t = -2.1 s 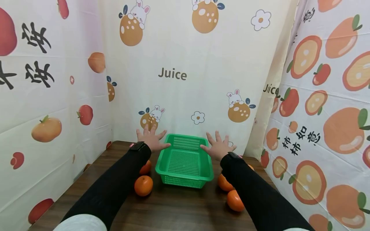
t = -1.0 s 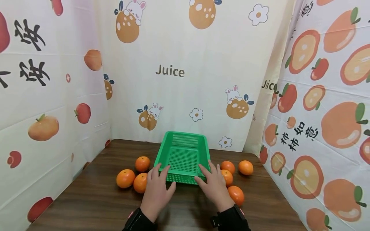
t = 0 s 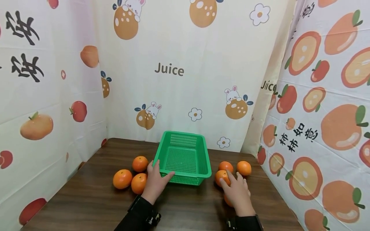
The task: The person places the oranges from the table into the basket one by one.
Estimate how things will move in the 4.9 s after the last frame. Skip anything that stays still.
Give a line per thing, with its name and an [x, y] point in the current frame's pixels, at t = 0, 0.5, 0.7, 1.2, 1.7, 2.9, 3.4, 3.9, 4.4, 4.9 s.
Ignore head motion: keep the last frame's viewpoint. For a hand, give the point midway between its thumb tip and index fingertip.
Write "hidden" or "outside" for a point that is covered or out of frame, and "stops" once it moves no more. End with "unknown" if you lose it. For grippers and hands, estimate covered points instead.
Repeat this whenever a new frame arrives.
orange: [231, 198] [230, 197] [230, 197] [229, 198] [229, 198] [230, 196] [231, 192] [231, 189] [230, 185] [228, 182]
right hand: [224, 176] [224, 189] [225, 193] [223, 200] [223, 200] [226, 197] [227, 192] [227, 189] [226, 185] [223, 180]

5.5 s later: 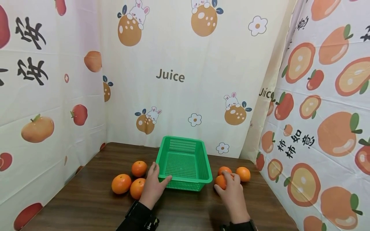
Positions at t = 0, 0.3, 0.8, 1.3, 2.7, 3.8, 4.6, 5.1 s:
orange: [223, 182] [223, 181] [221, 178] [219, 176] [214, 175] [210, 171] [206, 168] [201, 167]
right hand: [220, 180] [219, 179] [216, 176] [213, 174] [209, 172] [205, 168] [199, 165] [194, 167]

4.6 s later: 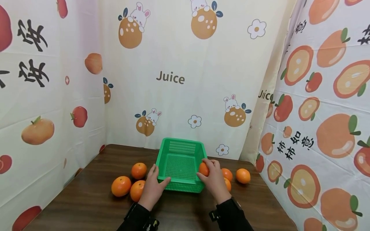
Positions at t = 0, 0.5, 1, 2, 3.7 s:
orange: [206, 169] [202, 169] [198, 170] hidden hidden
right hand: [200, 167] [195, 169] [190, 171] [187, 177] [186, 176]

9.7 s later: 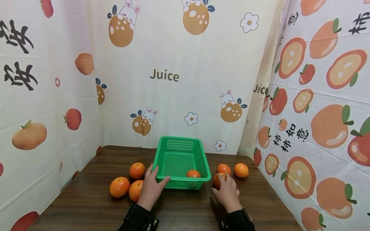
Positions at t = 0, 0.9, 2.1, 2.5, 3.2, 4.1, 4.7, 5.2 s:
orange: [221, 180] [220, 181] [212, 195] [212, 196] [217, 189] [219, 186] stops
right hand: [216, 183] [217, 180] [206, 193] [206, 194] [212, 188] [214, 184] stops

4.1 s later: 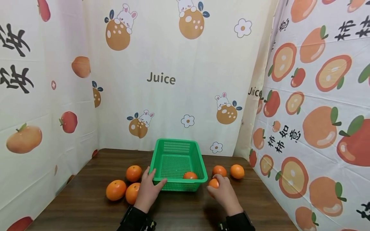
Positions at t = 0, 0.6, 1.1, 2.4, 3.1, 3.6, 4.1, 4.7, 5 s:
orange: [216, 186] [215, 185] [215, 184] [215, 179] [212, 175] [209, 173] [204, 170] [196, 167] [192, 167]
right hand: [211, 185] [211, 183] [210, 182] [212, 176] [209, 172] [207, 171] [202, 168] [194, 165] [189, 165]

